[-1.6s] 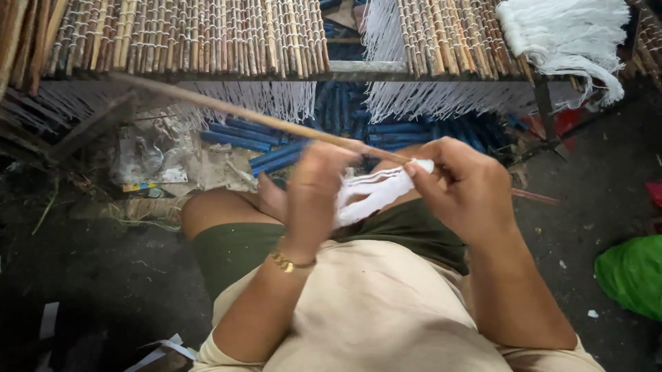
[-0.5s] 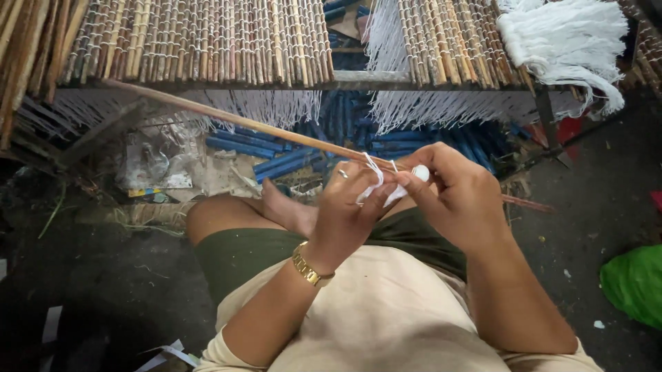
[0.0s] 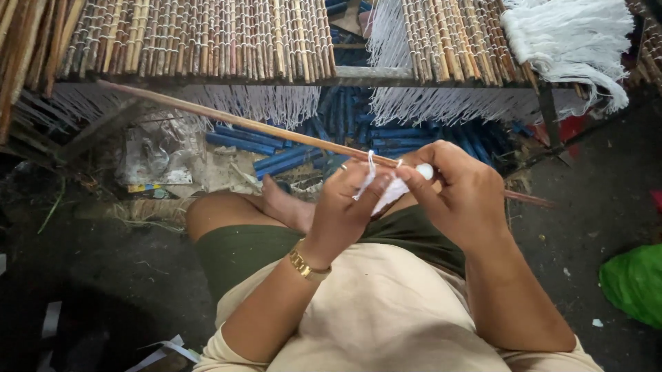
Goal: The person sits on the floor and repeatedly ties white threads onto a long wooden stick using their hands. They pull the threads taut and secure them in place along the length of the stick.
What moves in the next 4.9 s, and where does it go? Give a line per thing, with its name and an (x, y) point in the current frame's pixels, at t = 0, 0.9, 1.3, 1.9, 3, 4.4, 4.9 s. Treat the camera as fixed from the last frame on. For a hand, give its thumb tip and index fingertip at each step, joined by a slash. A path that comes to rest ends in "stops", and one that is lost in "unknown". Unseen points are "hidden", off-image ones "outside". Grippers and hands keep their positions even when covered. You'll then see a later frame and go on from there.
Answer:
long wooden stick: (327, 146) (330, 147) (333, 145) (315, 128) (365, 136) (315, 132) (294, 119)
small bundle of white threads: (395, 189) (389, 193) (380, 187) (389, 189) (374, 184) (392, 183) (406, 184)
left hand: (387, 174)/(391, 173) (367, 169)/(373, 165) (336, 155)/(345, 152) (346, 147)/(358, 158) (228, 128)/(243, 118) (377, 156)/(385, 142) (396, 171)/(393, 168)
right hand: (407, 164)/(414, 164) (413, 167)/(416, 167) (418, 166)/(416, 162) (412, 160)/(399, 157) (422, 155)/(416, 149) (436, 157)/(426, 149) (428, 161)/(419, 150)

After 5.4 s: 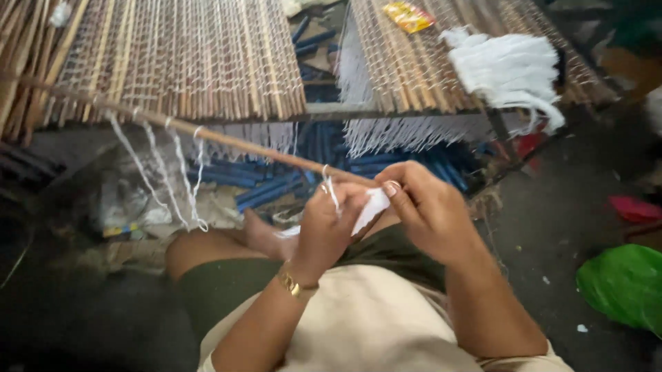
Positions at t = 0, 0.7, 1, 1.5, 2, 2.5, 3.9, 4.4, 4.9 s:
long wooden stick: (253, 149) (252, 147) (252, 150) (247, 148) (245, 146) (262, 149) (263, 142) (310, 81) (312, 131)
small bundle of white threads: (370, 209) (365, 218) (366, 214) (370, 217) (369, 223) (366, 214) (352, 210) (395, 174) (382, 185)
left hand: (374, 193)/(373, 191) (362, 194)/(366, 192) (357, 192)/(357, 189) (357, 185)/(367, 192) (331, 183)/(333, 177) (301, 173)/(307, 176) (226, 162)/(242, 156) (241, 191)/(258, 209) (332, 149)/(348, 133)
right hand: (385, 188)/(379, 180) (386, 186)/(384, 187) (383, 185)/(387, 187) (383, 184)/(390, 189) (383, 182)/(397, 187) (396, 178)/(386, 177) (386, 174)/(375, 170) (434, 117)/(426, 108) (411, 159)/(404, 151)

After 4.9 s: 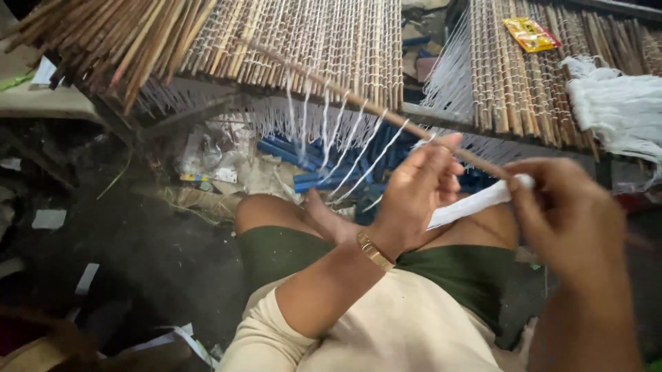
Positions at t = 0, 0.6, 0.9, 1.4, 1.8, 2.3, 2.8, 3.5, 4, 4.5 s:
long wooden stick: (419, 131) (324, 122) (326, 112) (323, 114) (323, 114) (320, 114) (319, 111) (324, 113) stops
small bundle of white threads: (478, 202) (477, 218) (463, 220) (471, 221) (459, 223) (473, 223) (465, 225) (477, 219) (459, 218) (455, 214)
left hand: (437, 153)/(454, 142) (467, 206)/(473, 206) (451, 196)/(454, 186) (463, 215)/(455, 209) (444, 191)/(449, 183) (467, 210)/(467, 207) (474, 214)/(473, 208) (473, 211)/(470, 206) (440, 188)/(442, 191) (433, 176)/(424, 177)
right hand: (520, 183)/(513, 173) (502, 203)/(490, 195) (499, 205)/(488, 195) (491, 203)/(485, 203) (483, 201)/(491, 212) (478, 201)/(489, 206) (475, 200)/(489, 209) (501, 192)/(487, 199) (507, 202)/(497, 195) (501, 203)/(491, 194)

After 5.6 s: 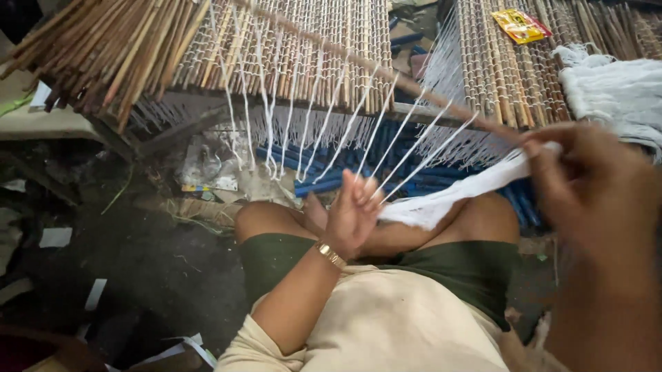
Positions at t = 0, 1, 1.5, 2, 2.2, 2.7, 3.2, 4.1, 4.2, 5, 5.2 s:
long wooden stick: (383, 74) (309, 100) (309, 103) (307, 103) (302, 106) (308, 116) (294, 143) (324, 134) (319, 136) (320, 123) (320, 127)
small bundle of white threads: (471, 187) (436, 220) (445, 219) (436, 213) (432, 220) (427, 221) (525, 246) (464, 254) (468, 263) stops
left hand: (346, 174)/(357, 198) (462, 196)/(473, 199) (467, 204)/(469, 203) (463, 208)/(452, 198) (459, 191)/(459, 195) (451, 190)/(458, 189) (366, 161)/(376, 161) (445, 194)/(454, 195) (455, 201)/(463, 201) (450, 211)/(453, 205) (437, 198)/(446, 193)
right hand: (537, 145)/(532, 141) (495, 193)/(487, 185) (490, 197)/(481, 185) (487, 193)/(477, 185) (480, 190)/(482, 182) (484, 196)/(475, 182) (658, 258)/(649, 239) (493, 224)/(480, 203) (485, 224)/(475, 201) (507, 217)/(491, 190) (509, 222)/(492, 197)

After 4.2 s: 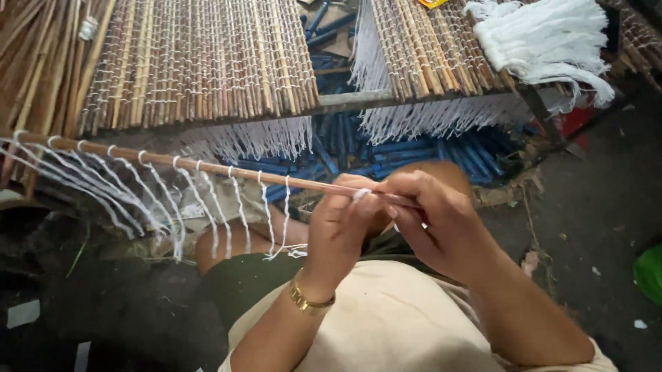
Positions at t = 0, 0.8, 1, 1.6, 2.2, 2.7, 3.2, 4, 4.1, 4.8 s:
long wooden stick: (205, 166) (200, 154) (201, 158) (240, 69) (278, 46) (303, 31) (321, 19) (319, 48) stops
left hand: (365, 196)/(379, 192) (367, 205)/(370, 197) (350, 196)/(361, 187) (343, 192)/(345, 205) (319, 214)/(327, 224) (330, 223)/(335, 229) (333, 224)/(337, 228) (335, 225)/(339, 228) (335, 225)/(339, 228) (330, 222)/(332, 230)
right hand: (396, 212)/(385, 191) (415, 200)/(395, 177) (420, 204)/(399, 183) (464, 146)/(464, 121) outside outside (357, 92)/(352, 78) (358, 95)/(364, 95) (359, 94)/(363, 94) (411, 216)/(401, 213)

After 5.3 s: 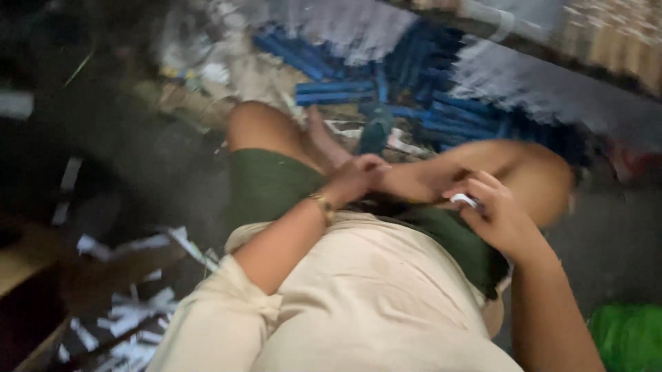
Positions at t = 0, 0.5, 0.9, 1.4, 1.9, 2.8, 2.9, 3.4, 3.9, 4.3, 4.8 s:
small bundle of white threads: (465, 202) (442, 190) (440, 183) (437, 195) (418, 196) hidden hidden hidden hidden (363, 179) (290, 133)
left hand: (379, 176)/(385, 169) (414, 157)/(420, 155) (400, 151)/(406, 155) (390, 160)/(390, 162) (375, 176)/(372, 176) (366, 182)/(351, 191) (370, 183)/(348, 195) unknown
right hand: (451, 205)/(443, 197) (407, 158)/(409, 150) (399, 151)/(403, 138) (411, 146)/(407, 136) (480, 31)/(474, 26) outside outside outside outside (218, 10)/(214, 11) (473, 114)/(472, 82)

